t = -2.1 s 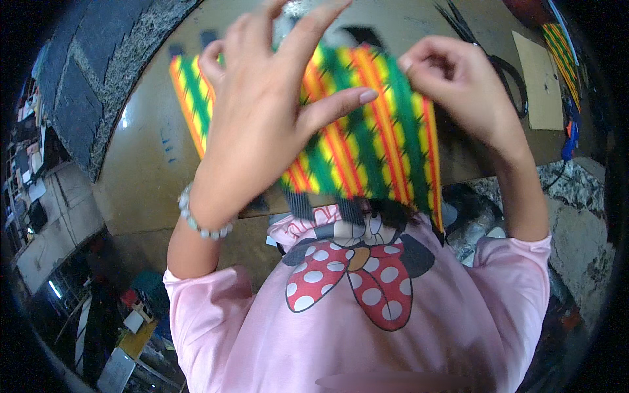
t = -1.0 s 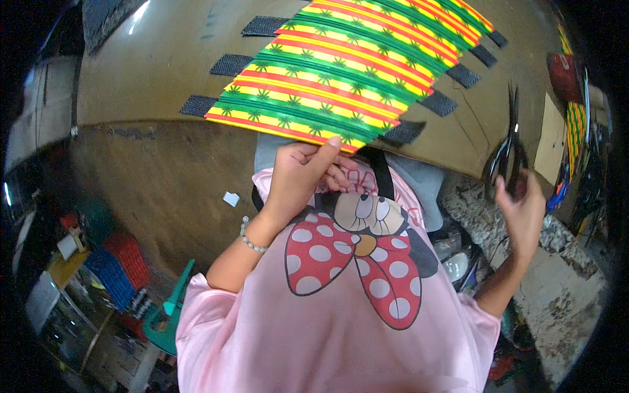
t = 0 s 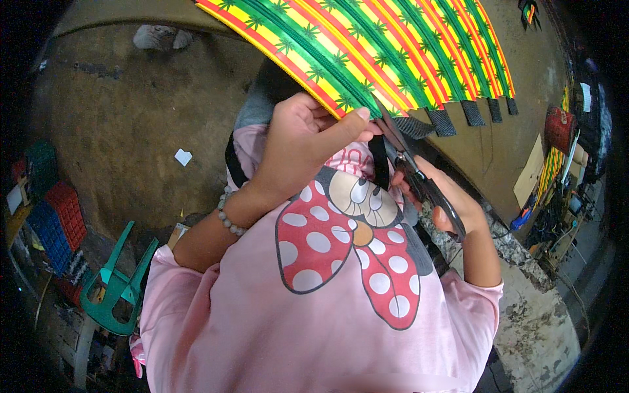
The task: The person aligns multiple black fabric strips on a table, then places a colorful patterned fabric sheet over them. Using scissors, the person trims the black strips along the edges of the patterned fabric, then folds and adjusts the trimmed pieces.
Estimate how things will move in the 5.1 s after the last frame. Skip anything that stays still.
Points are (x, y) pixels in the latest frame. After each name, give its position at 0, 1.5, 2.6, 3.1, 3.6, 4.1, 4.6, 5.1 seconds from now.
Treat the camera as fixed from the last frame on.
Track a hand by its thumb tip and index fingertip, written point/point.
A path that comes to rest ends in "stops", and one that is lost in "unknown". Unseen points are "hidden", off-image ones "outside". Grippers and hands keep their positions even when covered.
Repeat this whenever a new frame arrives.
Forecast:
colorful patterned fabric sheet with black strips: (378, 51) (378, 59) (411, 60) (380, 60) (403, 38) (420, 39) (409, 24) (417, 26)
black scissors: (411, 167) (405, 171) (529, 140) stops
patterned strip with black backing: hidden hidden hidden hidden (410, 114) (436, 110) (436, 111) (443, 114)
left hand: (361, 113)/(365, 106) (368, 127)/(369, 122) (388, 95)/(417, 88) (446, 81)/(468, 50) (461, 64)/(461, 44) (482, 51)/(482, 43) (467, 83)/(481, 66) (461, 94)/(478, 75)
right hand: (426, 219)/(396, 181) (401, 197)/(395, 188) (489, 147)/(486, 142) (453, 103)/(456, 93) (471, 67)/(466, 63) (485, 53)/(475, 53) (470, 59)/(472, 57) (472, 108)/(493, 80)

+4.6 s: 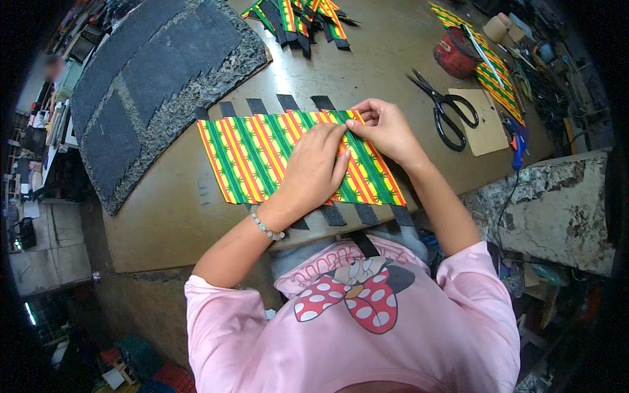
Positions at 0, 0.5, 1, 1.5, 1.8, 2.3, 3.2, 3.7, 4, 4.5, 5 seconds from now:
colorful patterned fabric sheet with black strips: (290, 159) (290, 161) (293, 160) (295, 161) (300, 164) (300, 171) (281, 162) (284, 158) (287, 159) (290, 154) (290, 154)
patterned strip with black backing: (379, 165) (380, 165) (376, 168) (451, 297) (393, 93) (401, 106) stops
patterned strip with black backing: hidden hidden hidden (366, 163) (366, 163) (367, 168) (363, 158) (351, 203) (363, 271) (388, 192) (431, 187)
left hand: (348, 152)/(344, 130) (353, 162)/(350, 136) (365, 187)/(366, 171) (369, 204)/(377, 182) (327, 133)/(324, 119) (333, 131)/(324, 116) (341, 154)/(337, 137) (361, 181)/(342, 126) (371, 185)/(338, 128) (340, 131)/(377, 160) (411, 200)/(417, 180)
right hand: (345, 123)/(350, 114) (372, 158)/(370, 114) (381, 182)/(384, 169) (439, 267)/(434, 270) (386, 107)/(397, 86) (341, 122)/(347, 124) (358, 166)/(361, 139) (381, 188)/(374, 176) (396, 234)/(380, 230) (424, 176)/(414, 153) (460, 191)/(460, 173)

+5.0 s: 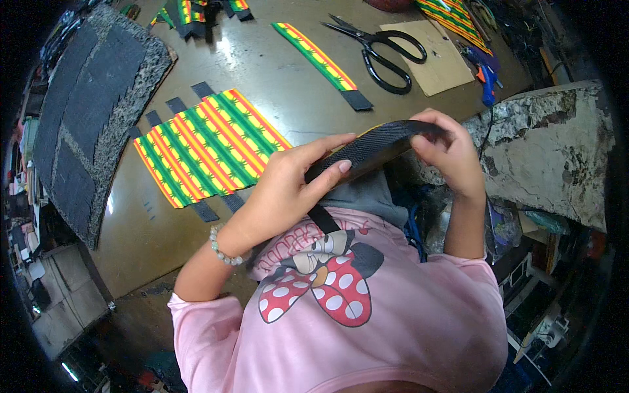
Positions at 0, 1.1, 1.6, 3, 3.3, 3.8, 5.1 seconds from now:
patterned strip with black backing: (371, 145) (358, 148) (358, 151) (349, 147) (355, 139) (382, 129) (342, 45)
left hand: (343, 168)/(348, 141) (334, 186)/(348, 148) (336, 187)/(351, 146) (304, 177)/(314, 155) (325, 186)/(327, 164) (342, 179)/(340, 163) (226, 108)/(219, 102)
right hand: (408, 144)/(407, 121) (387, 126)/(394, 132) (388, 128)/(397, 132) (399, 137)/(389, 114) (361, 159)/(356, 144) (396, 154)/(377, 156) (233, 94)/(237, 90)

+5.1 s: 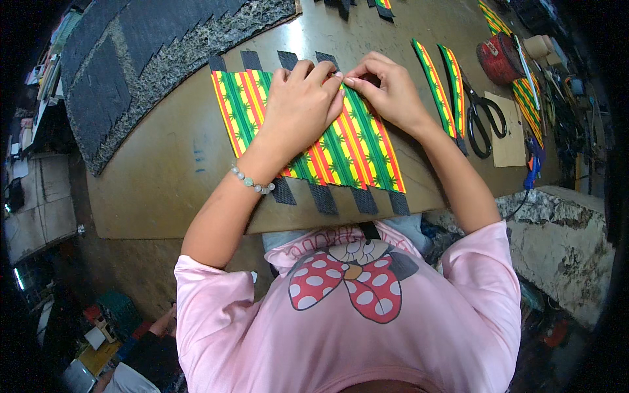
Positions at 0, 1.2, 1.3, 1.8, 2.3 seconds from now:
colorful patterned fabric sheet with black strips: (305, 138) (297, 130) (292, 126) (297, 129) (290, 124)
patterned strip with black backing: (381, 142) (381, 139) (374, 141) (422, 187) (390, 149)
left hand: (339, 92)/(333, 82) (366, 142)/(351, 104) (366, 156)/(347, 110) (366, 161)/(353, 96) (386, 138)/(376, 130)
right hand: (350, 83)/(353, 79) (371, 139)/(379, 120) (373, 154)/(383, 142) (410, 195)/(403, 189) (379, 181)/(377, 154)

